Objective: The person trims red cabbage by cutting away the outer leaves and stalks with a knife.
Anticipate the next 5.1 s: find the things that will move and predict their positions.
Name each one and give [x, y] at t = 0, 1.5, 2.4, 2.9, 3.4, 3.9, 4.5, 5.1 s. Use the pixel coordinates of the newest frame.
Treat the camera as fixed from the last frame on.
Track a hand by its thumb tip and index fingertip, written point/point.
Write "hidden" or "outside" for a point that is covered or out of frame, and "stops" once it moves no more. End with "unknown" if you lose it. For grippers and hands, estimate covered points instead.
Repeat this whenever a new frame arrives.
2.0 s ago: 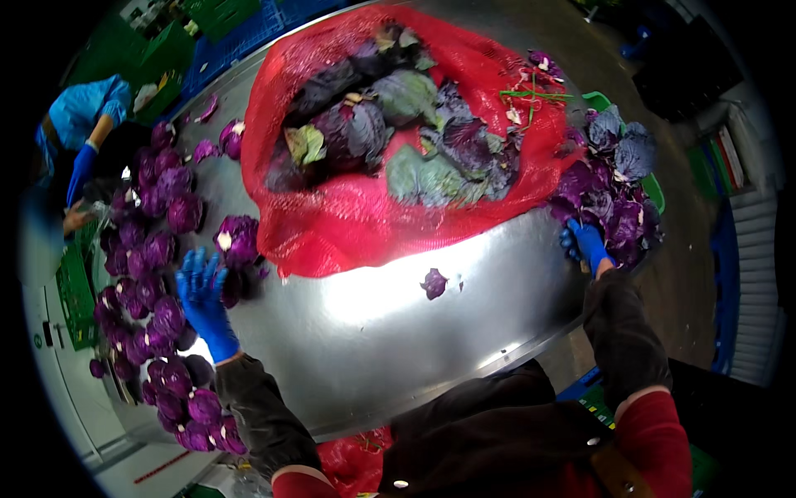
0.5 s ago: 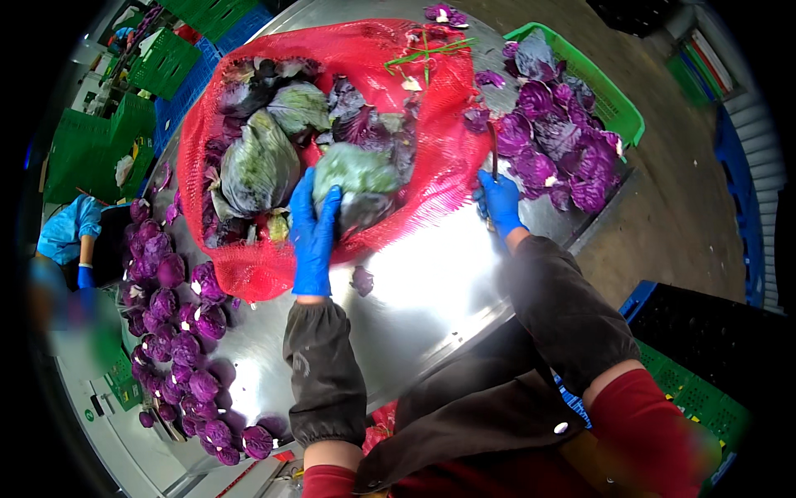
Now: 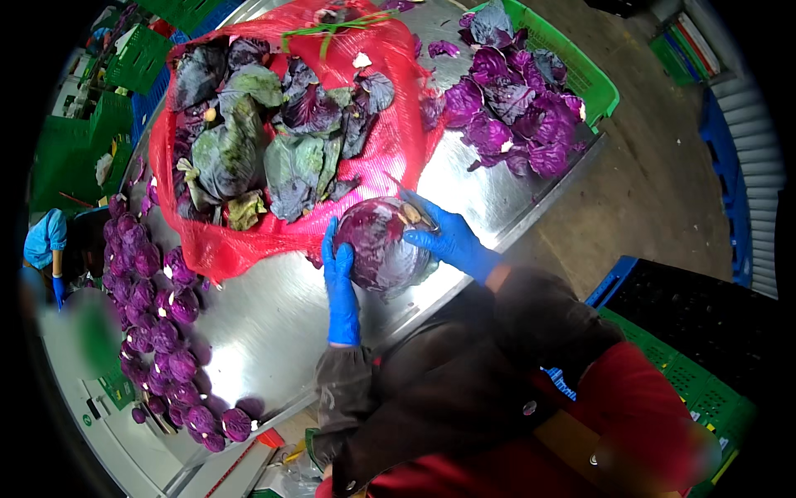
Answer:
knife: [410, 202] [400, 216] [384, 222] [420, 193] [430, 189] hidden hidden [368, 208]
round red cabbage: [381, 244] [367, 238] [354, 261] [393, 225] [357, 257] [349, 253] [375, 234] [376, 228]
cabbage stalk with dark outer leaves: hidden hidden hidden hidden [385, 202] [411, 178] [410, 170] [410, 170]
left hand: [343, 247]/[329, 223] [341, 219]/[332, 211] [345, 266]/[300, 254] [295, 293]/[299, 269] [340, 265]/[304, 243] [352, 267]/[304, 243] [405, 252]/[332, 224] [407, 250]/[326, 216]
right hand: [412, 232]/[414, 191] [409, 221]/[419, 226] [402, 250]/[400, 224] [433, 214]/[425, 186] [432, 205]/[427, 183] [443, 164]/[442, 149] [396, 205]/[396, 189] [386, 227]/[390, 193]

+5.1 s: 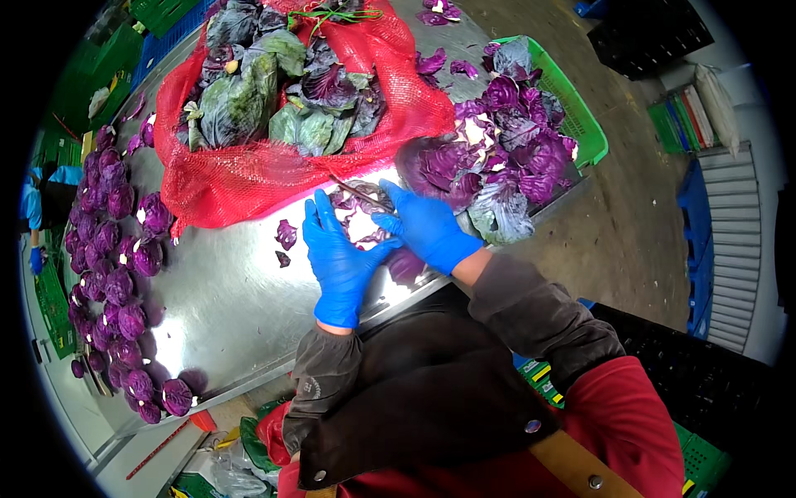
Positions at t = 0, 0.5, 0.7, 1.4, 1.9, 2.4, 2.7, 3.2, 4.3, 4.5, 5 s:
knife: [361, 195] [389, 188] [361, 194] [358, 179] [355, 168] [387, 155] [373, 169] [345, 198] [338, 225] [357, 180] [365, 162]
round red cabbage: [361, 218] [356, 234] [355, 233] [356, 231] [356, 213] [353, 234] [353, 237] [351, 221] [347, 238] [344, 236] [356, 245]
left hand: [391, 243]/[320, 193] [375, 268]/[325, 203] [381, 259]/[315, 205] [382, 255]/[327, 194] [387, 228]/[313, 187] [382, 244]/[314, 203] [365, 269]/[331, 197] [383, 232]/[312, 203] [382, 245]/[313, 215] [382, 243]/[308, 219] [378, 274]/[321, 214]
right hand: [375, 217]/[384, 186] [382, 199]/[396, 200] [372, 212]/[374, 186] [391, 183]/[411, 188] [372, 200]/[387, 160] [390, 169]/[407, 172] [381, 197]/[389, 169] [359, 213]/[364, 186] [364, 239]/[365, 195] [358, 219]/[362, 192] [375, 195]/[388, 161]

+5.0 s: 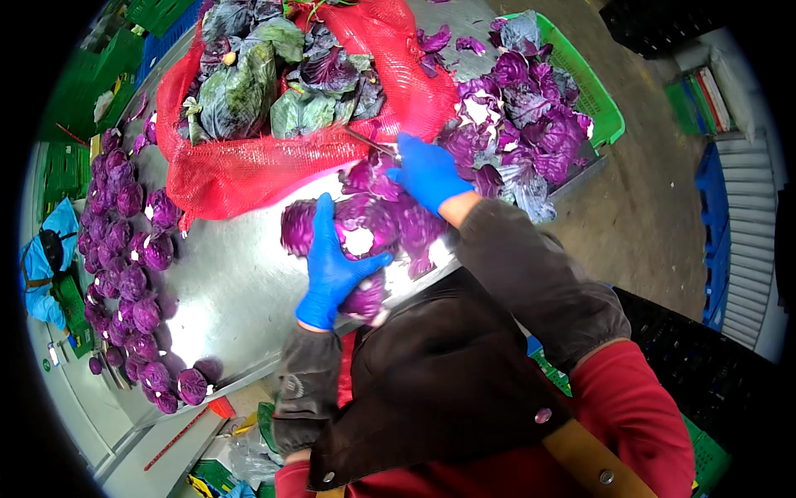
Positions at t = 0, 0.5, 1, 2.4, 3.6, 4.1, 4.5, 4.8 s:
knife: [371, 143] [326, 199] [363, 160] [364, 154] [305, 230] [305, 165] [338, 185] [325, 203]
round red cabbage: [363, 229] [364, 224] [363, 228] [363, 221] [364, 232] [368, 237] [365, 243] [372, 254]
left hand: [386, 258]/[327, 198] [393, 232]/[328, 206] [385, 250]/[330, 196] [396, 238]/[319, 209] [395, 241]/[331, 211] [395, 256]/[330, 225] [381, 235]/[337, 227] [391, 264]/[340, 234]
right hand: [382, 177]/[396, 141] [364, 216]/[345, 182] [357, 186]/[362, 155] [387, 172]/[405, 167] [339, 222]/[331, 207] [334, 192]/[335, 169] [363, 217]/[351, 196] [358, 208]/[348, 195]

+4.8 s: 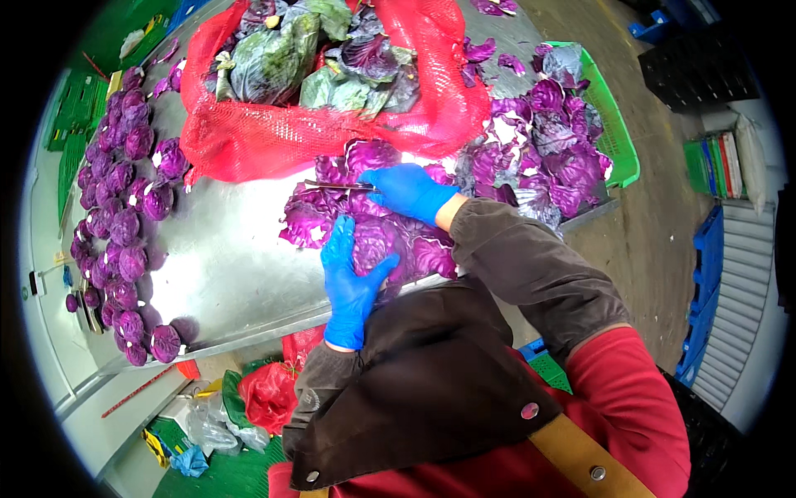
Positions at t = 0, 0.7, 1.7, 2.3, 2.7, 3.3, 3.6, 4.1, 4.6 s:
knife: [338, 186] [351, 168] [358, 201] [337, 197] [341, 191] [369, 152] [324, 196] [264, 189] [290, 195]
round red cabbage: [376, 245] [341, 269] [346, 227] [344, 196] [341, 199] [334, 229] [341, 225] stops
left hand: [393, 259]/[348, 220] [340, 282]/[308, 253] [373, 253]/[323, 200] [374, 214]/[331, 178] [365, 212]/[324, 183] [361, 249]/[298, 212] [362, 227]/[313, 204] [368, 228]/[315, 198] [364, 232]/[323, 200]
right hand: [370, 197]/[363, 183] [375, 197]/[377, 171] [352, 232]/[345, 186] [368, 216]/[367, 179] [364, 212]/[370, 182] [365, 169]/[380, 163] [351, 227]/[336, 179] [304, 192]/[299, 179] [326, 209]/[326, 191]

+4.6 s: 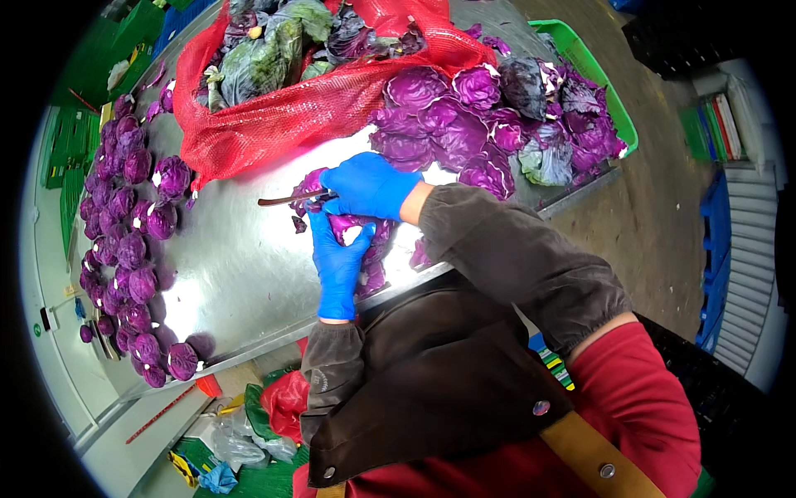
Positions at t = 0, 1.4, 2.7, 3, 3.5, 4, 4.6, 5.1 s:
knife: [294, 197] [304, 177] hidden [344, 135] [372, 112] [460, 56] [359, 242] [368, 213]
round red cabbage: [352, 224] [366, 223] [320, 257] [311, 254] [332, 260] [322, 286] [328, 285] [298, 271]
left hand: [371, 227]/[327, 199] [395, 231]/[318, 196] [317, 260]/[293, 235] [311, 254]/[307, 223] [362, 251]/[346, 228] [354, 254]/[334, 229] [339, 258]/[322, 233] [340, 256]/[323, 232]
right hand: [331, 207]/[329, 190] [344, 191]/[344, 170] [399, 189]/[405, 187] [349, 175]/[348, 168] [361, 196]/[352, 165] [412, 134]/[406, 89] [352, 272]/[343, 248] [350, 238]/[339, 207]

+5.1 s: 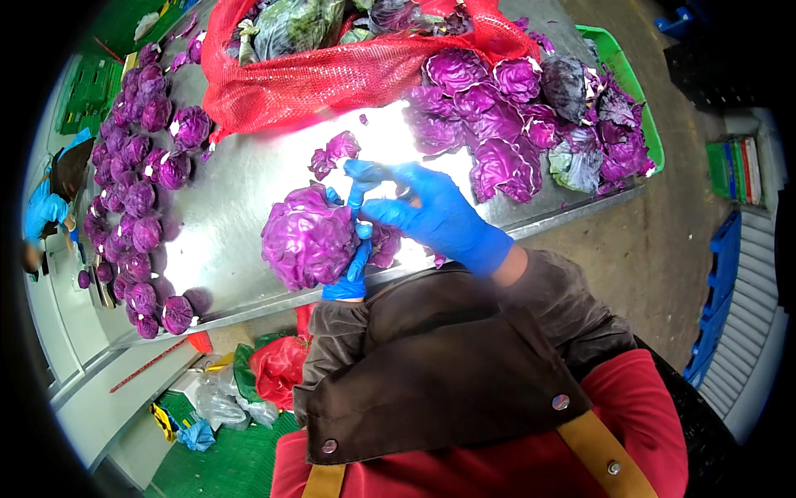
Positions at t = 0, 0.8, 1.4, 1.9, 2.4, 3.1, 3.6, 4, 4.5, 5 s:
knife: [392, 187] [355, 120] [336, 201] [372, 202] [506, 111] [552, 110] [376, 16] [373, 62] [444, 123] [440, 206]
round red cabbage: [308, 238] [288, 252] [211, 207] hidden hidden [152, 229] stops
cabbage with green outer leaves: [296, 25] [296, 25] [296, 25] [296, 25] [296, 25] [296, 25] [303, 43] [328, 62] [369, 140] [376, 187]
heap of purple cabbage leaves: [535, 120] [535, 120] [535, 120] [535, 120] [573, 93] [611, 75] stops
left hand: [353, 228]/[339, 201] [333, 237]/[326, 216] [223, 201]/[211, 195] [220, 203]/[224, 187] [336, 194]/[329, 169] [279, 85]/[260, 64] [283, 25]/[270, 31] [309, 67]/[285, 70] [309, 144]/[299, 124] [371, 189]/[329, 145]
right hand: [370, 210]/[362, 177] [359, 196]/[351, 196] [348, 233]/[349, 219] [359, 205]/[363, 204] [510, 130]/[509, 125] [550, 116]/[545, 109] [360, 31]/[351, 38] [365, 44]/[355, 72] [416, 163]/[425, 155] [448, 246]/[438, 218]

